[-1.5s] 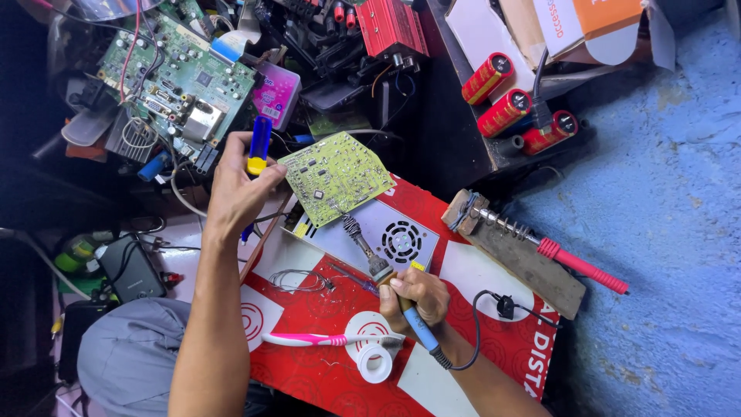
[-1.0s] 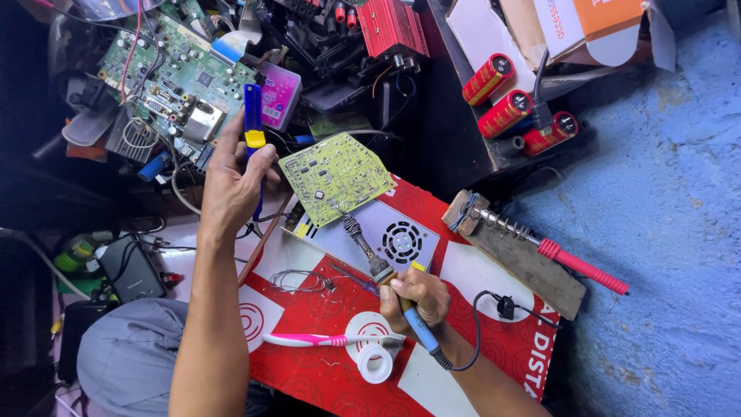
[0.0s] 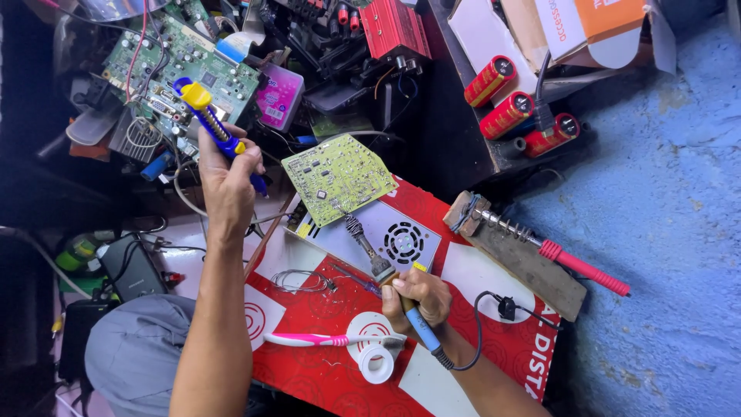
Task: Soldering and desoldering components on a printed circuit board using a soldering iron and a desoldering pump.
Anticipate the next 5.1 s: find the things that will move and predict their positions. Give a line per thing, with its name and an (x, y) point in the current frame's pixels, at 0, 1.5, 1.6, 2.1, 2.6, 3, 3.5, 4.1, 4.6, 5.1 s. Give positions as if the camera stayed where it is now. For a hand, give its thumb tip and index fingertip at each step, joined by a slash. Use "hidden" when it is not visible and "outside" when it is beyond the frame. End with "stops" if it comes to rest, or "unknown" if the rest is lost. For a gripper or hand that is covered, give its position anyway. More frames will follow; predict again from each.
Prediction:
blue and yellow desoldering pump: (225, 138) (213, 166) (240, 164) (270, 156) (271, 160) (270, 161) (267, 161) (250, 150) (213, 162) (264, 164)
left hand: (253, 151)/(241, 136) (248, 158)/(235, 154) (272, 159)/(263, 155) (301, 155)/(279, 161) (303, 175)/(286, 164) (305, 171)/(285, 165) (299, 168)/(277, 170) (282, 151)/(259, 152) (242, 150)/(232, 149) (289, 162)/(287, 162)
right hand: (389, 287)/(398, 291) (389, 285)/(398, 289) (389, 284)/(398, 291) (389, 283)/(399, 290) (393, 283)/(400, 281) (393, 285)/(400, 288) (395, 286)/(402, 290) (394, 285)/(403, 286) (400, 284)/(432, 278) (395, 285)/(407, 291)

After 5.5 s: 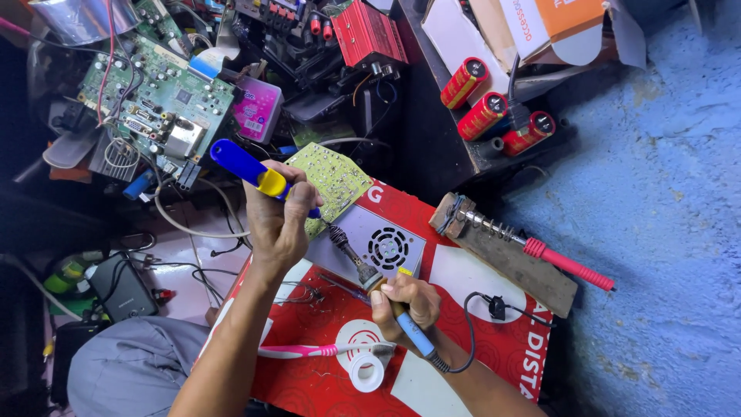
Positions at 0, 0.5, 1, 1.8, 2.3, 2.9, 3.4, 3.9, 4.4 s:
blue and yellow desoldering pump: (272, 183) (284, 181) (282, 182) (283, 182) (225, 174) (261, 174) stops
left hand: (302, 185)/(293, 177) (313, 182)/(303, 176) (314, 188)/(302, 180) (313, 189)/(301, 181) (263, 173)/(250, 167) (297, 181)/(268, 196) (297, 182)/(270, 186) stops
right hand: (379, 291)/(391, 295) (382, 292)/(410, 286) (381, 292)/(410, 285) (381, 292)/(409, 285) (382, 292)/(410, 285) (381, 292)/(391, 296) stops

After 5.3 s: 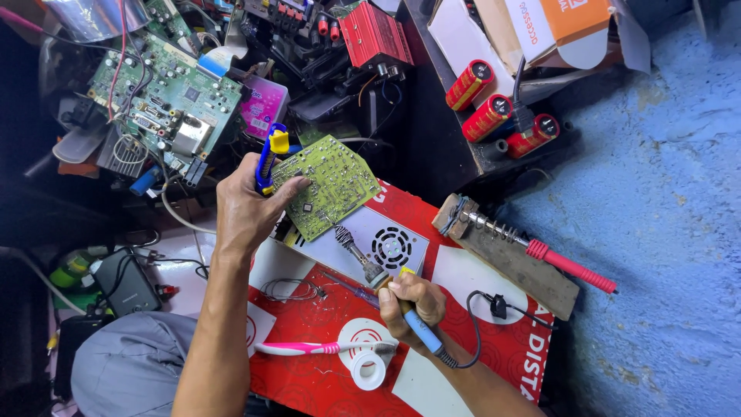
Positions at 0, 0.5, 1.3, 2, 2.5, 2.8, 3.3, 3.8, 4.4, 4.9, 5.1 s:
blue-handled soldering iron: (387, 288) (386, 288) (387, 288) (386, 285) (387, 285) (385, 287) (382, 287) (377, 287) (379, 285) (386, 280) (395, 271)
right hand: (386, 291)/(396, 297) (384, 290)/(393, 295) (387, 288)/(395, 293) (385, 285)/(392, 290) (384, 286)/(392, 290) (381, 288)/(389, 292) (380, 287)/(389, 293) (368, 292)/(373, 291) (364, 293)/(378, 282) (381, 285)/(391, 277) (393, 274)/(401, 277)

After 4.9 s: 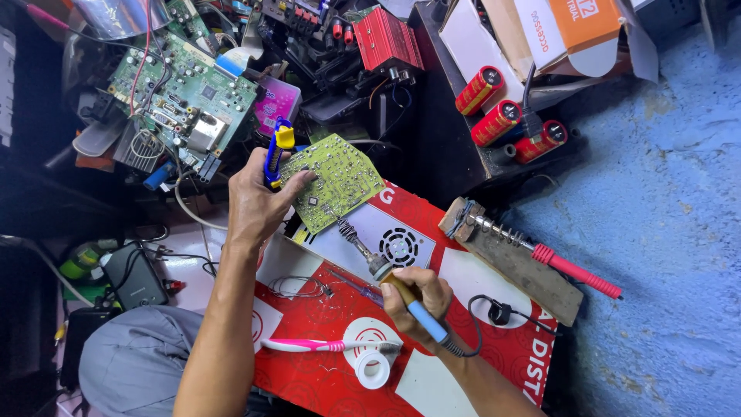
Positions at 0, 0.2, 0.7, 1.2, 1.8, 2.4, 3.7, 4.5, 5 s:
blue-handled soldering iron: (393, 281) (401, 273) (407, 267) (405, 267) (405, 269) stops
right hand: (388, 286)/(397, 278) (399, 276)/(407, 279) (409, 260)/(410, 269) (405, 261)/(406, 268) (408, 264)/(408, 274) (410, 266)/(410, 281) (403, 267)/(404, 277) (406, 270)/(406, 278) (406, 275)/(412, 283)

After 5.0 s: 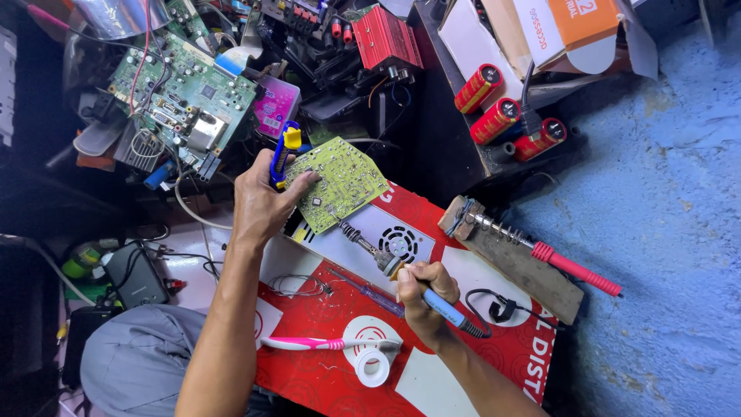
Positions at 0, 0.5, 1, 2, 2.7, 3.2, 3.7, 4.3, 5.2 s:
blue-handled soldering iron: (403, 273) (393, 284) (392, 284) (388, 284) (382, 293) (384, 290) (383, 291) (386, 287) (388, 285)
right hand: (405, 274)/(411, 282) (387, 284)/(396, 286) (395, 284)/(401, 292) (386, 283)/(393, 287) (375, 299)/(372, 296) (375, 297)/(377, 295) (373, 297)/(374, 294) (376, 293)/(380, 290) (389, 284)/(394, 290)

